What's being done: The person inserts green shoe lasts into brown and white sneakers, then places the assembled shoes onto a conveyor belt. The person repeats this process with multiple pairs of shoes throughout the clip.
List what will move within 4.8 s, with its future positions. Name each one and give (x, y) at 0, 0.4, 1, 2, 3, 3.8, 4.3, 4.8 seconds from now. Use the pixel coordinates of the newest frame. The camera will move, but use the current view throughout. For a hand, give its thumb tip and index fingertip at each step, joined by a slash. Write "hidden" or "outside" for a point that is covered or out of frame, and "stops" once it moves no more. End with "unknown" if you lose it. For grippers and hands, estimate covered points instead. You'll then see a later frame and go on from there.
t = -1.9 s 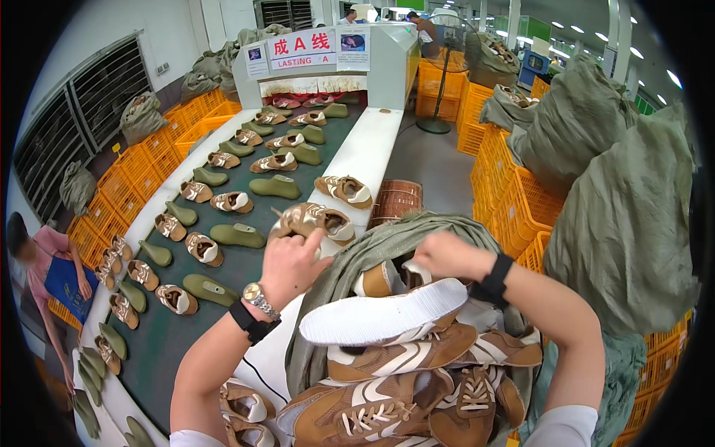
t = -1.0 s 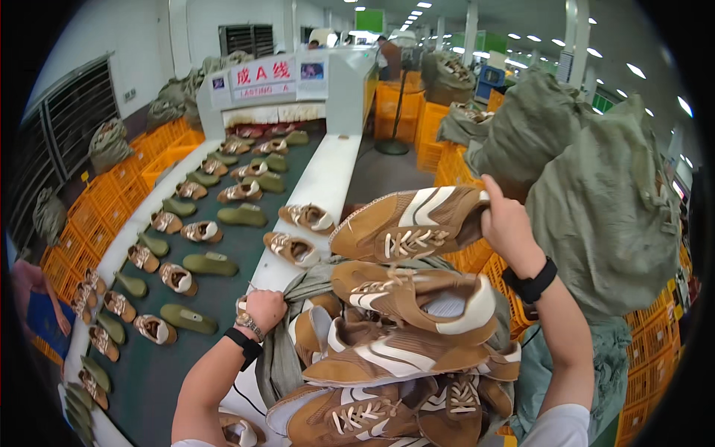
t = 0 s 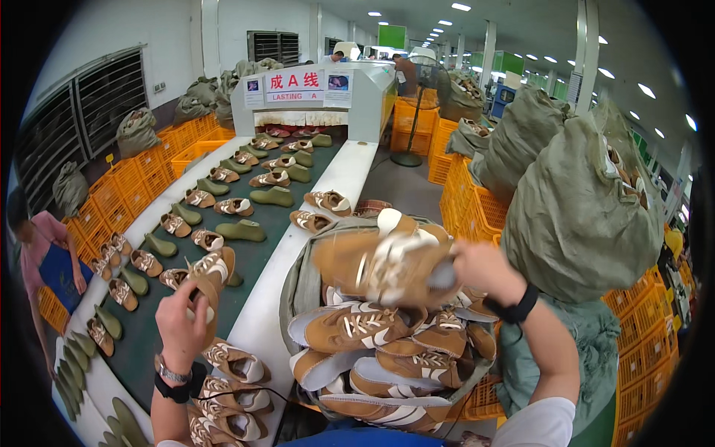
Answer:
brown and white sneaker: (209, 286) (225, 311) (124, 434) (101, 397) hidden hidden hidden hidden
brown and white sneaker: (385, 268) (371, 321) (389, 291) stops
brown and white sneaker: hidden hidden hidden hidden (400, 421) (435, 407) (443, 233) (395, 230)
left hand: (201, 301)/(195, 285) (217, 334)/(203, 312) (130, 442)/(112, 425) outside/(117, 440) outside outside/(367, 444) (376, 398)/(381, 385) (394, 421)/(387, 421)
right hand: (459, 260)/(458, 252) (431, 308)/(446, 302) (347, 409)/(329, 391) (407, 442)/(410, 439) (386, 433)/(395, 434) (426, 416)/(431, 413) (476, 264)/(475, 240) (396, 259)/(395, 228)

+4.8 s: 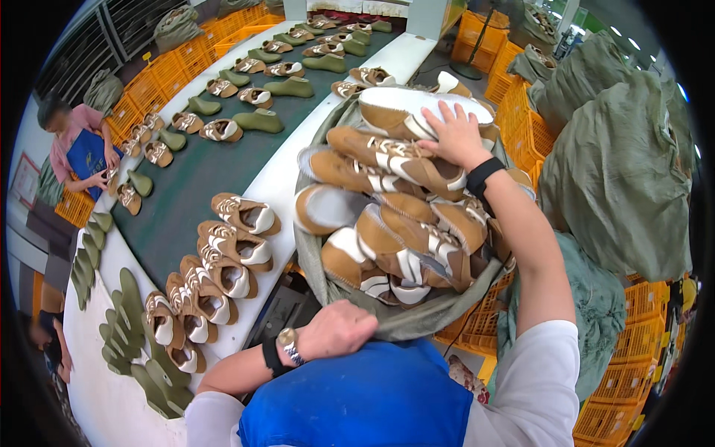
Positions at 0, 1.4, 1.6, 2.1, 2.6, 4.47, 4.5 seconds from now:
grey-green woven sack of sneakers: (402, 223) (401, 229) (398, 224) (399, 231) (396, 229) (424, 233) (424, 233)
brown and white sneaker: (355, 263) (355, 263) (360, 270) (424, 270) (400, 308) (424, 285) (424, 285)
left hand: (365, 333)/(357, 330) (357, 326)/(355, 325) (354, 325)/(352, 324) (352, 324)/(352, 323) (357, 324)/(356, 324) (395, 267)/(418, 246) (396, 263)/(420, 245)
right hand: (420, 145)/(425, 111) (376, 264)/(377, 238) (329, 270)/(334, 248) (462, 235)/(450, 231) (379, 294)/(378, 287) (448, 271)/(450, 255) (469, 269)/(473, 254)

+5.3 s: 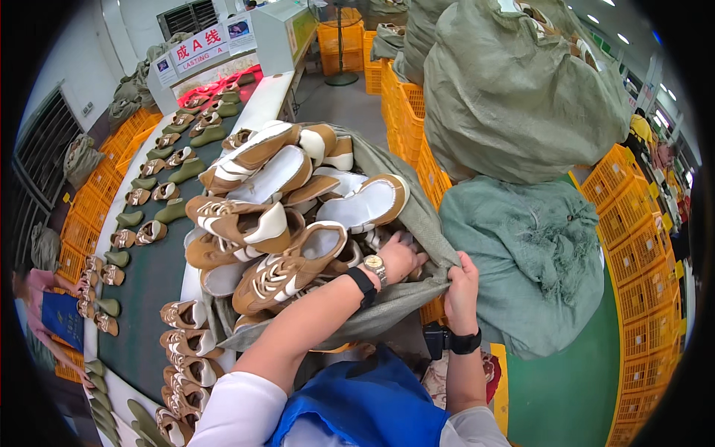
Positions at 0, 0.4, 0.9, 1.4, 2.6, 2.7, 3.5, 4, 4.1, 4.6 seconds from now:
grey-green woven sack of sneakers: (330, 246) (345, 243) (346, 239) (331, 243) (311, 260) (318, 253) (370, 250) (359, 251) (356, 250) (350, 250)
brown and white sneaker: hidden (397, 254) (396, 244) (295, 277) (108, 433) (108, 433) hidden hidden hidden hidden
brown and white sneaker: hidden hidden hidden hidden hidden hidden (370, 267) (389, 270) (378, 259) (352, 242)
left hand: (413, 266)/(422, 255) (327, 278)/(327, 276) (399, 286)/(405, 262) (257, 342)/(250, 282) (313, 331)/(332, 317) (346, 317)/(365, 304) (385, 301)/(389, 296) (369, 287)/(375, 276) (361, 248)/(371, 245) (303, 215)/(327, 226)
right hand: (447, 272)/(443, 252) (463, 286)/(460, 270) (459, 281)/(458, 268) (459, 272)/(458, 246) (449, 274)/(438, 263) (448, 277)/(437, 266) (469, 302)/(468, 282) (475, 294)/(472, 270) (477, 293)/(473, 269) (475, 289)/(469, 264)

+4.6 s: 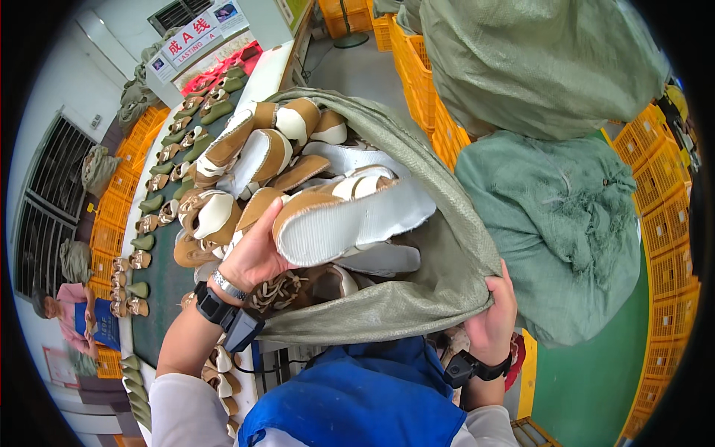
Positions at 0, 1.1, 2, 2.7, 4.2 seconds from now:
grey-green woven sack of sneakers: (346, 229) (297, 178) stops
brown and white sneaker: (352, 218) (166, 400) (150, 408) (150, 408) hidden
green shoe last: hidden (193, 441) (200, 431) (158, 418) (174, 221)
green shoe last: hidden hidden hidden (135, 404) (160, 285)
left hand: (278, 201)/(311, 208) (150, 412)/(154, 414) (237, 439)/(219, 443) (195, 440)/(194, 437) (180, 292)/(170, 294)
right hand: (487, 279)/(482, 245) (312, 264)/(311, 227) (234, 425)/(234, 423) (177, 422)/(178, 416) (197, 218)/(191, 205)

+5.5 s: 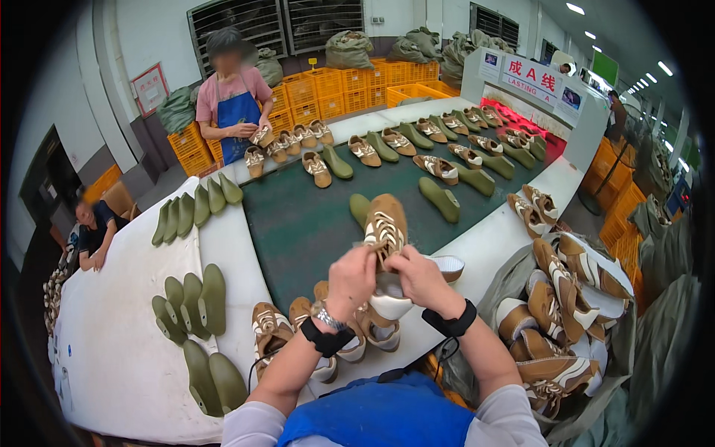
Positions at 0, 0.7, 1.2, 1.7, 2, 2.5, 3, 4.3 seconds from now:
brown and white sneaker: (387, 251) (391, 197) (399, 183) stops
brown and white sneaker: (438, 269) (438, 269) (438, 269) (336, 246) (313, 265) (303, 284) (298, 281) (344, 200)
left hand: (369, 253)/(370, 248) (336, 274)/(332, 261) (324, 308)/(318, 297) (363, 290)/(331, 256) (338, 303)/(314, 266) (315, 312)/(299, 294) (298, 306)/(299, 291) (218, 367)/(205, 357)
right hand: (397, 273)/(383, 265) (400, 219)/(398, 214) (414, 259)/(404, 248) (351, 264)/(354, 247) (330, 297)/(322, 267) (347, 298)/(330, 283) (341, 297)/(324, 297) (355, 223)/(355, 213)

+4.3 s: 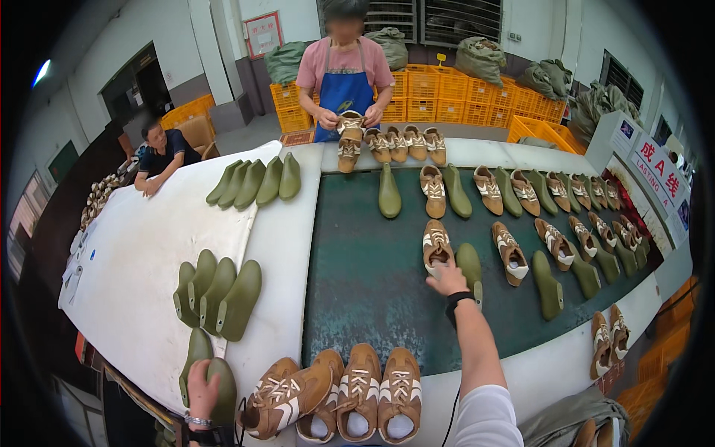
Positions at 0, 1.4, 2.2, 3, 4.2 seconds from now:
green shoe last: (221, 391) (372, 304) (372, 332) stops
brown and white sneaker: (438, 250) (440, 270) stops
brown and white sneaker: (288, 397) (299, 428) (272, 382) (294, 356) (281, 389)
left hand: (218, 379)/(208, 364) (279, 421)/(279, 385) (252, 395)/(242, 383) (227, 436)/(211, 419) (260, 410)/(266, 412)
right hand: (438, 278)/(443, 265) (409, 319)/(386, 325) (307, 436)/(301, 390) (312, 361)/(290, 340) (321, 402)/(320, 393)

